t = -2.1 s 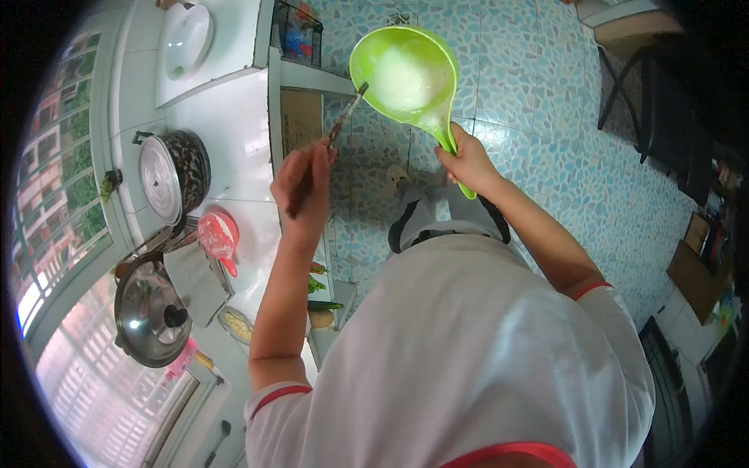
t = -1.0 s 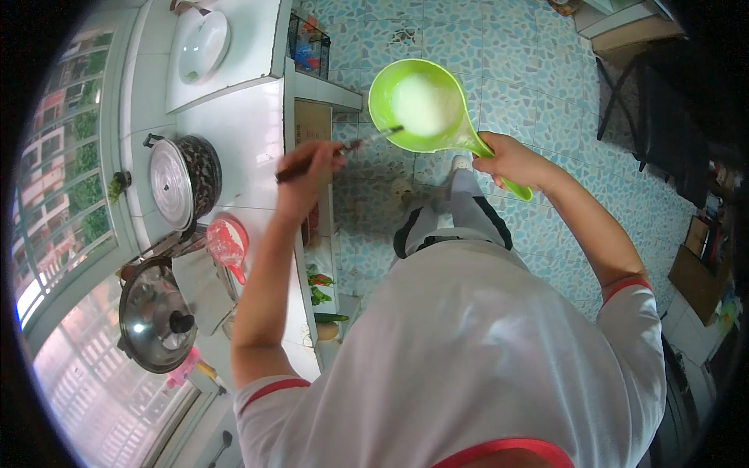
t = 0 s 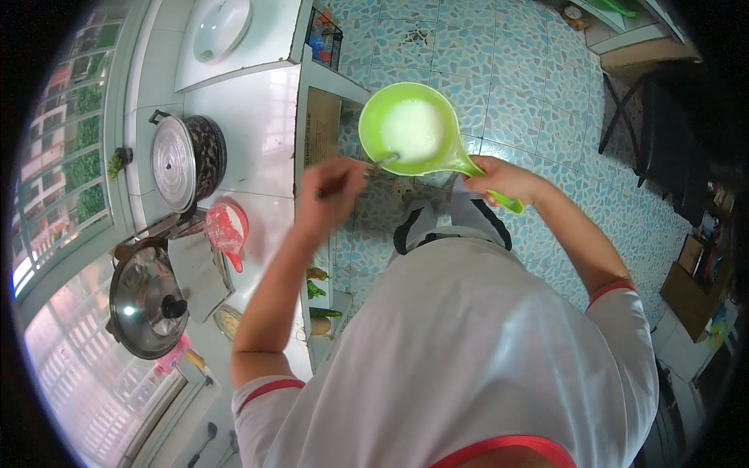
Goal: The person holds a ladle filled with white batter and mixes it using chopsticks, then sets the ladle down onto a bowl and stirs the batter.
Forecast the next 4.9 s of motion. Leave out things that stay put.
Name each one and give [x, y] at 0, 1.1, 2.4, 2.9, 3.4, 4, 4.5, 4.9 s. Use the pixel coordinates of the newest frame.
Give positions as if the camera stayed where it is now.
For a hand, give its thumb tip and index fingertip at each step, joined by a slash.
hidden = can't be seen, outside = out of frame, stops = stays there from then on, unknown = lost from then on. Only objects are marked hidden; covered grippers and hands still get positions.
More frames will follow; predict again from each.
green plastic ladle: [415, 132] [397, 97] [409, 117] [408, 124] [387, 108] [392, 122] [394, 112] [397, 119]
pair of brown wooden chopsticks: [359, 174] [399, 167] [313, 146] [332, 109] [394, 142] [331, 103] [331, 171] [329, 77]
left hand: [362, 175]/[364, 168] [402, 175]/[404, 161] [303, 145]/[310, 142] [330, 104]/[335, 102] [404, 139]/[406, 132] [339, 93]/[343, 97] [322, 162]/[332, 163] [329, 75]/[330, 73]
right hand: [465, 187]/[465, 181] [422, 166]/[423, 161] [458, 172]/[454, 160] [456, 177]/[452, 168] [432, 176]/[437, 171] [441, 177]/[440, 171] [443, 169]/[443, 163] [449, 173]/[444, 164]

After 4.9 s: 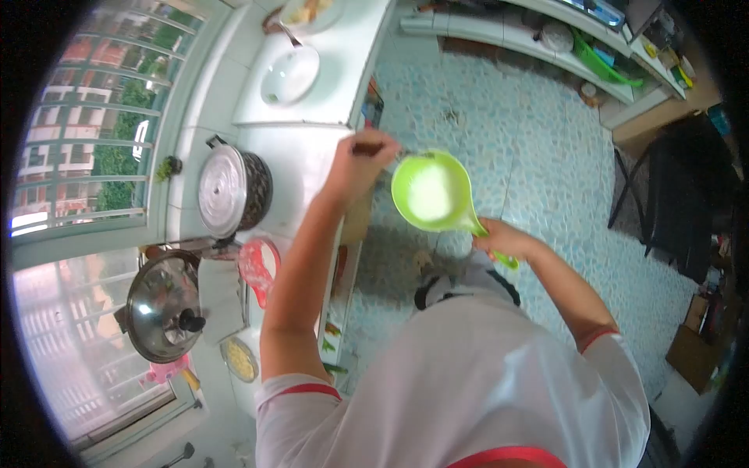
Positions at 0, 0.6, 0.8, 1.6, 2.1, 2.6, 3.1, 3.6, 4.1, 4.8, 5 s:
green plastic ladle: [435, 194] [454, 169] [453, 168] [467, 143] [333, 68] [267, 68] [280, 62] [279, 61] [277, 71] stops
pair of brown wooden chopsticks: [392, 151] [461, 215] [459, 213] [462, 187] [300, 110] [244, 98] [263, 79] [266, 75] [242, 101] [272, 106] [234, 104]
left hand: [393, 149]/[393, 147] [464, 238]/[468, 226] [470, 232]/[473, 218] [470, 194]/[471, 183] [302, 109]/[303, 103] [244, 91]/[245, 93] [256, 74]/[263, 77] [259, 73]/[266, 74] [235, 100]/[242, 100] [260, 115]/[268, 112] [227, 106]/[232, 106]
right hand: [473, 244]/[470, 236] [479, 230]/[479, 225] [481, 230]/[478, 223] [501, 201]/[500, 197] [379, 99]/[379, 101] [295, 70]/[297, 74] [335, 16]/[317, 28] [298, 16]/[299, 23] [237, 46]/[245, 50] [220, 67]/[230, 69] [219, 68]/[230, 69]

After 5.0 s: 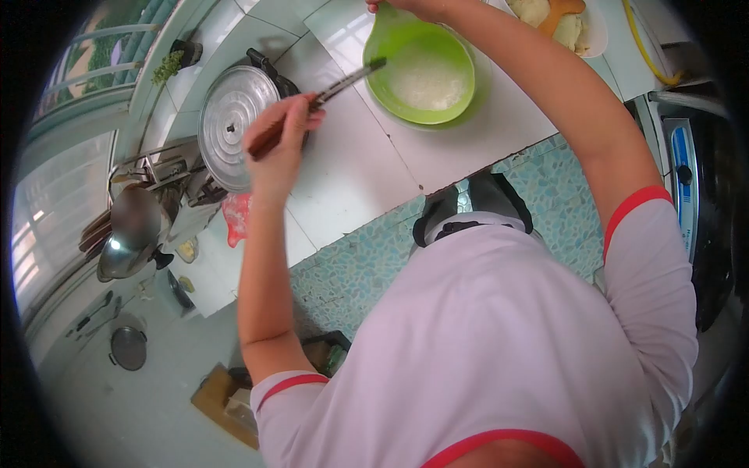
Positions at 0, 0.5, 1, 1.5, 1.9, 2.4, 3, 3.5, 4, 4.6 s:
pair of brown wooden chopsticks: [316, 103] [321, 121] [362, 170] [335, 137] [364, 152] [377, 168] [420, 112] [343, 38] [315, 99] [315, 131]
left hand: [302, 104]/[311, 99] [302, 122]/[312, 123] [340, 178]/[350, 173] [317, 142]/[325, 139] [347, 156]/[358, 153] [356, 190]/[365, 177] [418, 116]/[419, 109] [341, 27]/[347, 23] [308, 92]/[316, 91] [301, 133]/[312, 128]
right hand: outside outside outside outside/[347, 2] outside outside outside outside/[504, 2] outside outside

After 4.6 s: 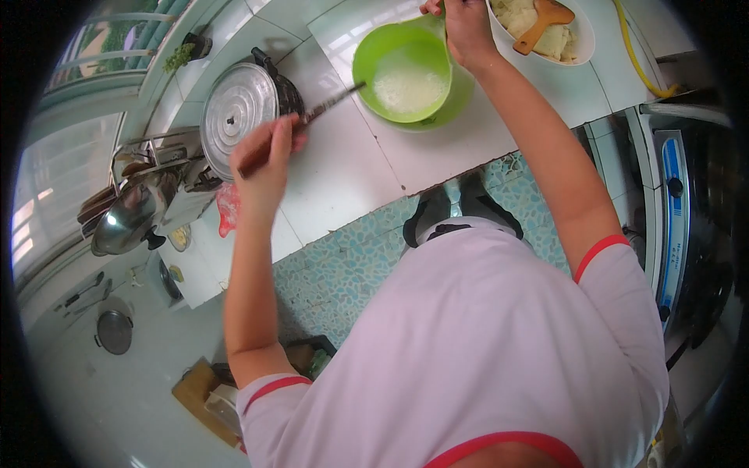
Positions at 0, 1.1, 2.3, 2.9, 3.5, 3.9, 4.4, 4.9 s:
pair of brown wooden chopsticks: [301, 123] [321, 163] [338, 168] [310, 50] [341, 29] [397, 118] [374, 110] [380, 116]
left hand: [288, 123]/[299, 120] [298, 168]/[311, 164] [326, 178]/[332, 174] [300, 40]/[309, 41] [341, 20]/[345, 22] [404, 119]/[405, 112] [394, 116]/[388, 122] [384, 114]/[386, 108]
right hand: outside outside outside outside outside outside [486, 18]/[478, 8] [499, 77]/[499, 64]

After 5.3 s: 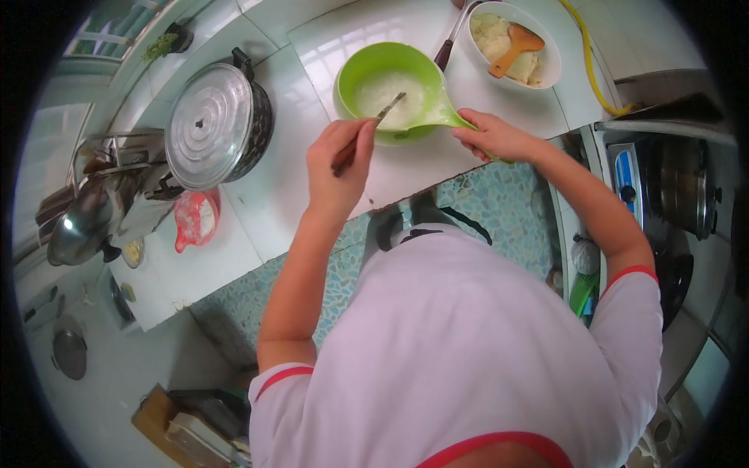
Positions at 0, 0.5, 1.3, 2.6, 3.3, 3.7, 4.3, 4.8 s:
pair of brown wooden chopsticks: [369, 129] [375, 148] [374, 157] [353, 150] [353, 144] [354, 141] [353, 151] [362, 165]
left hand: [370, 129]/[374, 124] [375, 147]/[383, 143] [374, 155]/[380, 152] [329, 142]/[340, 145] [326, 138]/[337, 139] [329, 139]/[342, 141] [326, 145]/[337, 147] [336, 163]/[347, 162]
right hand: [453, 133]/[456, 135] [428, 148]/[432, 141] [430, 146]/[434, 138] [432, 144]/[441, 141] stops

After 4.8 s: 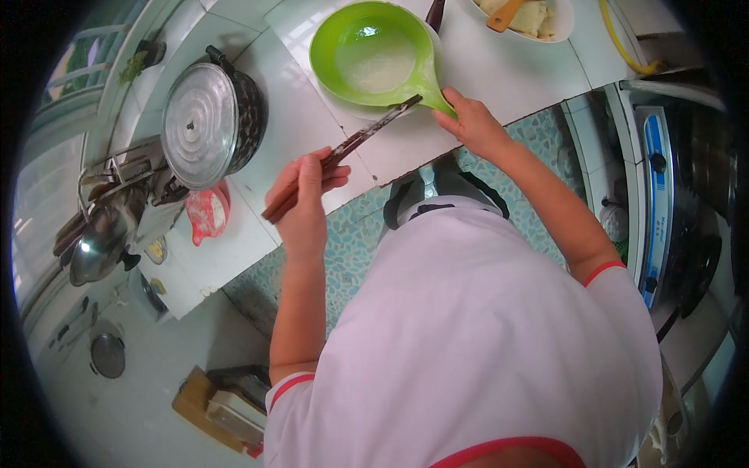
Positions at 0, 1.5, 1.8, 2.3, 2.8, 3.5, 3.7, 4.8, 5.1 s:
pair of brown wooden chopsticks: [341, 153] [326, 164] [332, 162] [323, 155] [347, 163] [341, 156] [302, 142] [355, 169] [304, 140]
left hand: [309, 156]/[326, 151] [299, 174]/[313, 165] [303, 174]/[317, 165] [303, 162]/[314, 155] [325, 170]/[339, 162] [316, 164]/[332, 157] [292, 143]/[300, 137] [334, 175]/[348, 169] [295, 138]/[306, 134]

